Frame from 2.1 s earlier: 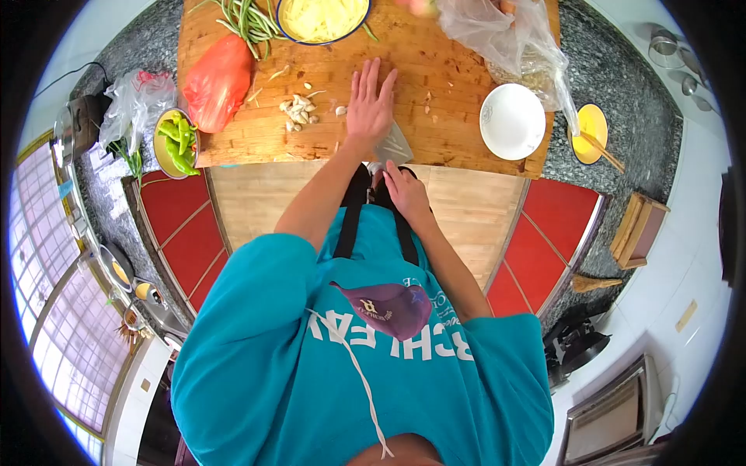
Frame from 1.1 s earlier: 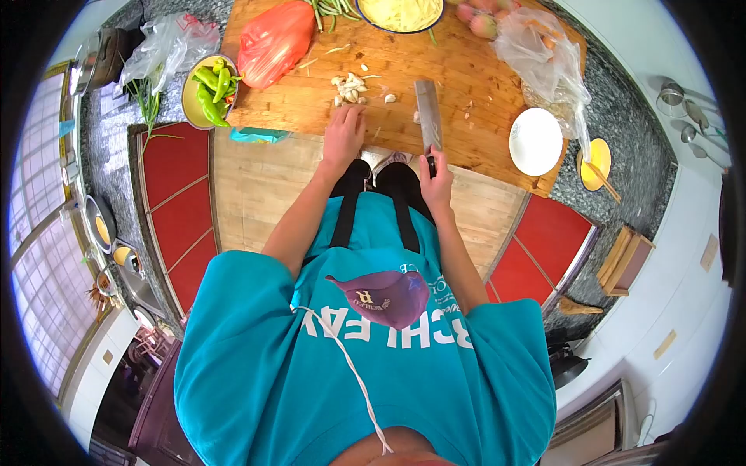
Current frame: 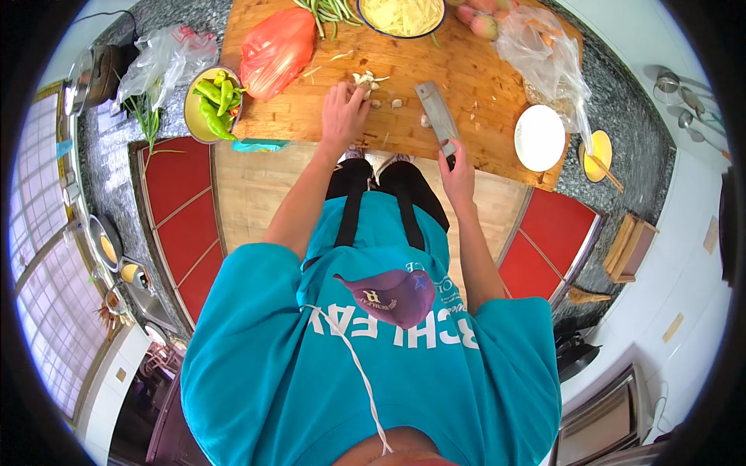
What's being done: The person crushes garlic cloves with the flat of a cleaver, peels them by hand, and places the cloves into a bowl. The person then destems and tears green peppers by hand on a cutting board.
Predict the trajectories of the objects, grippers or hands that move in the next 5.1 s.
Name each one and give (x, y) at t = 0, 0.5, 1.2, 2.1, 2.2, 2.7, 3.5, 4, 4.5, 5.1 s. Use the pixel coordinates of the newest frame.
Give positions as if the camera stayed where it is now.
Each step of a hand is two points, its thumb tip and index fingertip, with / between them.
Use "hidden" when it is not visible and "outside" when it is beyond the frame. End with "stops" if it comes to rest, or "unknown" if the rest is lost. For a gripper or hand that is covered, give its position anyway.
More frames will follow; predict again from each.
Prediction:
steel cleaver with black handle: (438, 116) (446, 128) (454, 124) (440, 128) (432, 129) (440, 138) (443, 134) (440, 144) (442, 145) (454, 119)
garlic clove: (425, 120) (425, 120) (447, 94) (462, 82) stops
garlic clove: hidden hidden (421, 136) (447, 130) stops
left hand: (368, 103)/(365, 89) (364, 97)/(366, 86) (391, 131)/(387, 122) (356, 99)/(357, 99) (371, 101)/(367, 103) (433, 100)/(432, 94) (437, 104)/(443, 91) (436, 111)/(441, 100) (441, 115)/(446, 102) (412, 130)/(408, 121)
right hand: (440, 154)/(451, 139) (441, 162)/(452, 160) (464, 157)/(469, 156) (443, 163)/(450, 157) (437, 165)/(443, 155) (435, 166)/(438, 151) (433, 163)/(437, 148) (436, 173)/(440, 158) (431, 174)/(435, 159) (454, 153)/(460, 139)

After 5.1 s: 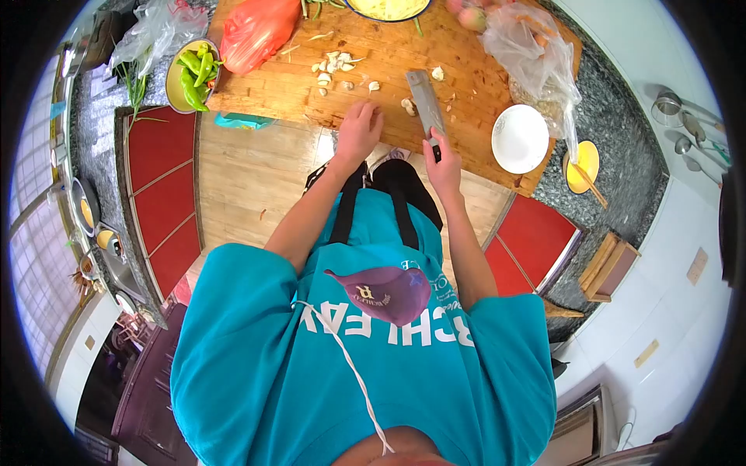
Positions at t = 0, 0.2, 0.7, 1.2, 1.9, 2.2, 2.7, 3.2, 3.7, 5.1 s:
steel cleaver with black handle: (427, 107) (429, 111) (431, 99) (425, 88) (425, 88) (427, 87) (445, 93) (441, 98) stops
garlic clove: (408, 106) (405, 105) (382, 102) (369, 96) (369, 93) (369, 93) (369, 93) (391, 97) (373, 93) (388, 99)
left hand: (381, 115)/(378, 105) (402, 112)/(400, 100) (380, 104)/(376, 106) (373, 104)/(365, 109) (380, 110)/(376, 112) (398, 112)/(395, 111) (416, 100)/(411, 96) (387, 96)/(383, 98) (364, 95)/(361, 105) (379, 97)/(379, 107)
right hand: (424, 143)/(432, 129) (424, 142)/(435, 128) (425, 139)/(437, 125) (419, 118)/(431, 101) (412, 108)/(415, 103) (429, 112)/(432, 107) (435, 112)/(438, 108) (395, 99)/(396, 98) (374, 97)/(376, 102) (390, 104)/(392, 99)

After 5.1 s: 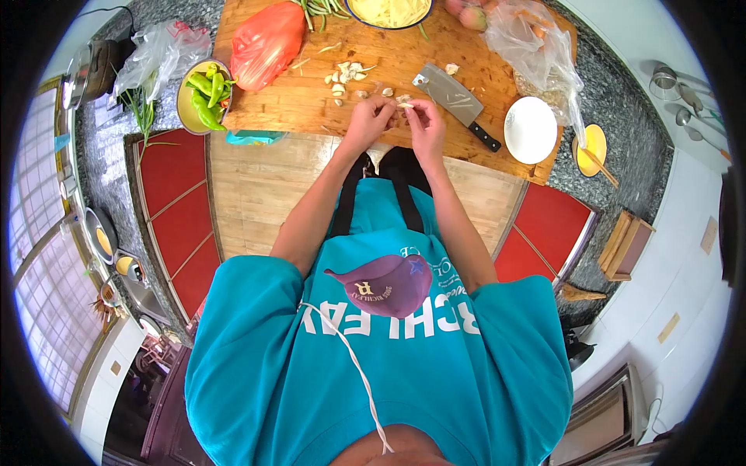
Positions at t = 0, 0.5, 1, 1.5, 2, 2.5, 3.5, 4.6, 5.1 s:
left hand: (394, 103)/(395, 112) (399, 110)/(400, 108) (399, 107)/(396, 104) (400, 112)/(398, 110) stops

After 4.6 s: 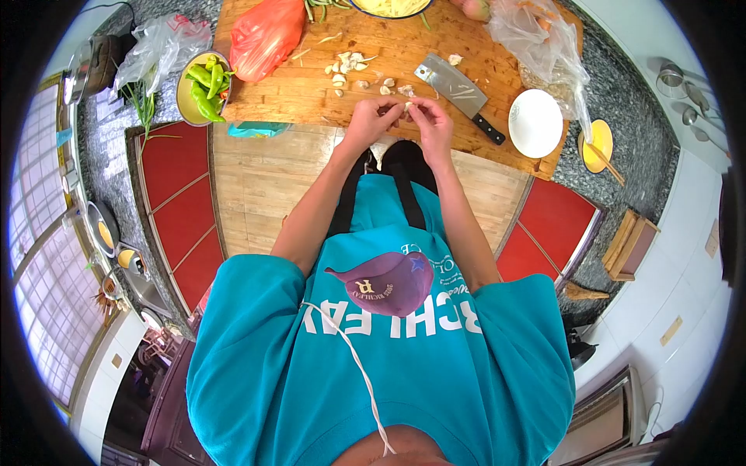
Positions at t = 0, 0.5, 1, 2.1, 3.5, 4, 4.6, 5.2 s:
garlic clove: (408, 106) (406, 104) (408, 100) (386, 89) (401, 105) (406, 107) (424, 115) (516, 136)
left hand: (403, 107)/(405, 110) (401, 104)/(406, 110) (402, 101)/(405, 104) (357, 98)/(357, 93) (392, 101)/(396, 110) (376, 101)/(373, 96) (381, 94)/(381, 90) (460, 110)/(460, 108)
right hand: (411, 108)/(410, 100) (412, 108)/(411, 100) (411, 106)/(412, 99) (384, 93)/(390, 90) (404, 108)/(404, 106) (410, 111)/(415, 108) (421, 115)/(427, 110) (519, 130)/(526, 129)

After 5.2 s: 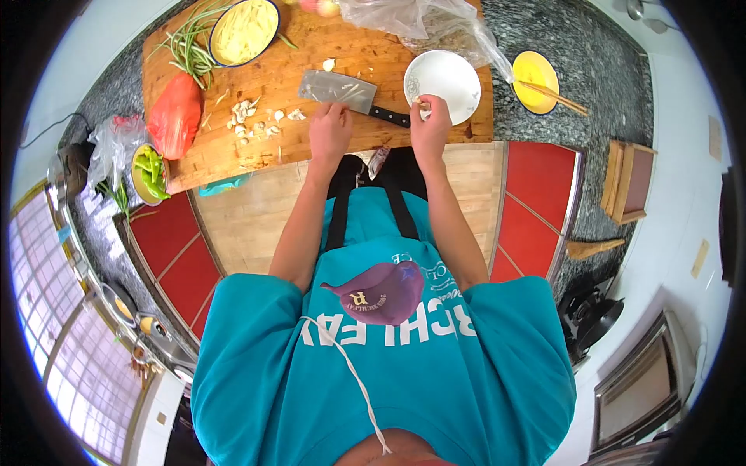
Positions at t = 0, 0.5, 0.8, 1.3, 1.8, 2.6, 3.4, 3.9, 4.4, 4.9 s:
garlic clove: (329, 64) (329, 64) (328, 66) (321, 79) (316, 91) (340, 97) (404, 108) (433, 105) stops
left hand: (347, 111)/(347, 109) (330, 118)/(327, 116) (321, 112)/(320, 110) (312, 88)/(312, 85) (311, 92)/(313, 93) (335, 96)/(332, 97) (398, 100)/(398, 102) (369, 95)/(365, 93) (275, 127)/(273, 123) (233, 134)/(234, 129)
right hand: (415, 104)/(422, 100) (352, 100)/(353, 91) (329, 74)/(327, 57) (322, 79)/(325, 78) (314, 86)/(318, 83) (336, 105)/(340, 93) (403, 115)/(408, 102) (427, 110)/(436, 101) (308, 124)/(312, 121) (249, 117)/(249, 108)

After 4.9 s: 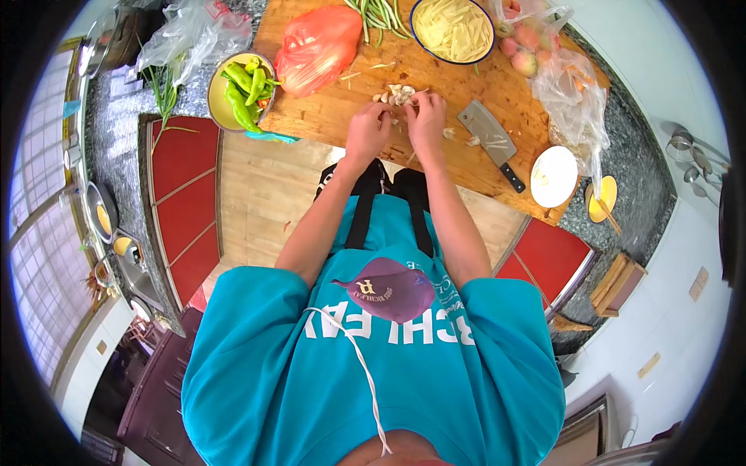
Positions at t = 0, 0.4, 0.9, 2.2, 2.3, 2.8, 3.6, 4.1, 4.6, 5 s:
steel cleaver with black handle: (490, 136) (490, 136) (488, 137) (472, 175) (475, 176) (472, 172) (488, 150) (495, 152) stops
garlic clove: (409, 104) (427, 132) (474, 138) hidden hidden hidden (473, 148) (469, 157) (459, 149) (454, 146)
left hand: (387, 114)/(390, 109) (426, 131)/(425, 129) (477, 161)/(476, 143) (485, 132)/(492, 120) (488, 133)/(496, 121) (484, 134)/(495, 121) (470, 152)/(469, 142) (471, 166)/(470, 153) (450, 154)/(449, 150) (448, 147)/(447, 149)
right hand: (408, 106)/(414, 99) (423, 141)/(431, 134) (499, 179)/(510, 170) (458, 200)/(472, 199) (460, 199)/(473, 201) (456, 195)/(466, 205) (477, 181)/(484, 189) (470, 158)/(472, 152) (465, 150)/(465, 152) (459, 149)/(457, 151)

